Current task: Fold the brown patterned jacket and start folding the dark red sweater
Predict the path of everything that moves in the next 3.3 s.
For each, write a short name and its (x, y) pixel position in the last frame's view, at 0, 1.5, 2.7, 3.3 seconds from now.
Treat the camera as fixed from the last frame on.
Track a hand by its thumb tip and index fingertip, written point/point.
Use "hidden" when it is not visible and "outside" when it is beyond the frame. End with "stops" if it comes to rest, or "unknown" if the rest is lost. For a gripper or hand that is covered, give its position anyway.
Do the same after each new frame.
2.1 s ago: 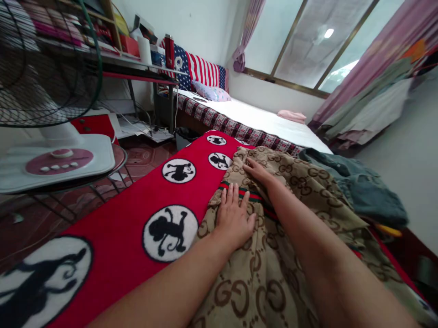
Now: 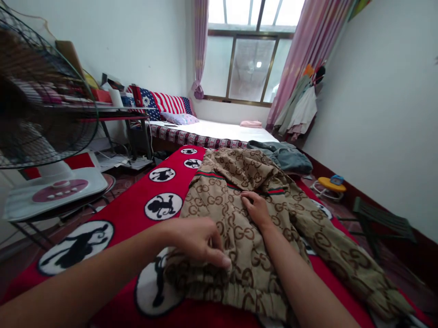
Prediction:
brown patterned jacket: (236, 214) (226, 206) (230, 204) (232, 204)
right hand: (243, 197)/(240, 196) (242, 178)/(237, 177) (233, 176)/(236, 173) (231, 178)/(231, 171)

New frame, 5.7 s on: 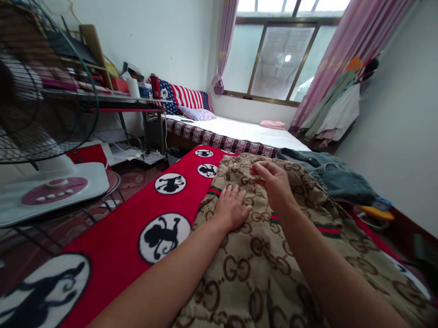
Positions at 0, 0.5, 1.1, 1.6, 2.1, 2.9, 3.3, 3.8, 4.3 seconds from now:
brown patterned jacket: (257, 232) (259, 220) (260, 219) (255, 227) (264, 243) (257, 252) (258, 258) (255, 260) (243, 255)
left hand: (252, 206)/(246, 191) (251, 206)/(244, 191) (250, 207)/(241, 190) (246, 205)/(237, 189) (246, 205)/(238, 189) (213, 174)/(205, 161) (204, 144)/(200, 130) (232, 207)/(242, 193) (208, 169)/(211, 160)
right hand: (255, 163)/(254, 167) (240, 172)/(231, 168) (236, 170)/(236, 166) (225, 177)/(225, 174) (330, 247)/(326, 237) outside (257, 324)/(246, 316) outside outside

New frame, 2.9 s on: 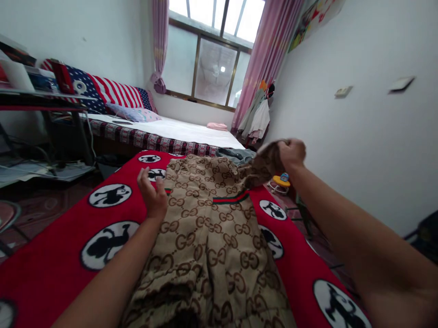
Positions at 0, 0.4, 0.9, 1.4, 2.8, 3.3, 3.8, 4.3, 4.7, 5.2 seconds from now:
brown patterned jacket: (202, 228) (192, 223) (201, 234) (187, 229) (195, 208) (185, 223) (187, 229) (189, 232) (187, 228) (184, 227)
left hand: (158, 177)/(148, 167) (143, 154)/(138, 142) (180, 201)/(188, 188) (153, 173)/(155, 166) (213, 178)/(211, 170) (212, 193)/(214, 188) (168, 222)/(180, 222) (198, 220)/(205, 214) (185, 213)/(179, 201) (163, 215)/(160, 217)
right hand: (278, 148)/(278, 150) (195, 259)/(188, 260) (266, 268)/(268, 245) (240, 268)/(232, 244) (195, 248)/(192, 223) (198, 242)/(193, 225) (211, 227)/(205, 226) (212, 227)/(206, 227) (210, 229)/(204, 230) (210, 231)/(204, 233)

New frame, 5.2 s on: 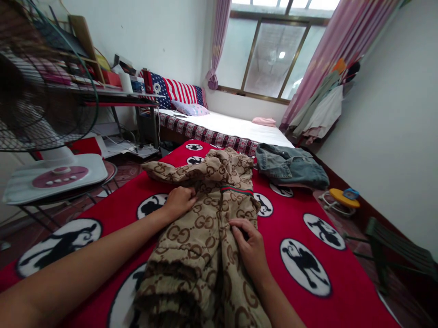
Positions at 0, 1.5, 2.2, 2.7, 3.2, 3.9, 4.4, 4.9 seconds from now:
brown patterned jacket: (211, 214) (209, 220) (207, 212) (206, 211) (214, 212) (216, 212) (219, 206) (219, 207)
left hand: (195, 198)/(193, 199) (204, 221)/(210, 228) (180, 173)/(184, 173) unknown
right hand: (235, 227)/(229, 226) (231, 265)/(229, 269) (204, 255)/(203, 233) (204, 254)/(202, 236) (251, 230)/(246, 218) (236, 232)/(235, 223) (239, 176)/(240, 166) (236, 176)/(235, 171)

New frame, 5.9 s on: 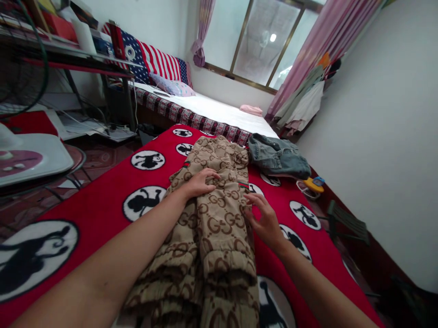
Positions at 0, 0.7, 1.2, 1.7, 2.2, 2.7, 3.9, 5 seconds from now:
brown patterned jacket: (216, 205) (213, 210) (213, 204) (209, 205) (209, 197) (222, 151) (215, 197) (213, 202)
left hand: (213, 187)/(220, 180) (189, 200)/(198, 208) (219, 206)/(225, 205) (164, 200)/(184, 200) (173, 204)/(182, 202) (207, 153)/(197, 140) (223, 180)/(219, 167) (208, 155)/(214, 152)
right hand: (249, 210)/(243, 196) (260, 210)/(258, 201) (245, 201)/(240, 202) (256, 228)/(246, 213) (235, 211)/(231, 207) (235, 163)/(246, 159) (222, 180)/(226, 169) (241, 167)/(239, 174)

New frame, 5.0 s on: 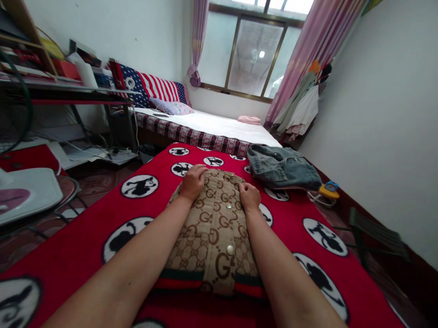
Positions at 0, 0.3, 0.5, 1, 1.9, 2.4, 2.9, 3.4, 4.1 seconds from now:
brown patterned jacket: (214, 228) (213, 226) (213, 225) (212, 228) (212, 228) (210, 224) (210, 224) (218, 222) (234, 218)
left hand: (204, 174)/(210, 171) (210, 192)/(215, 182) (219, 204)/(214, 182) unknown
right hand: (242, 184)/(240, 190) (239, 192)/(240, 192) (235, 189)/(233, 181) (227, 200)/(216, 191) (233, 200)/(241, 191) (238, 204)/(242, 196) (254, 197)/(252, 190) (305, 186)/(303, 179) outside

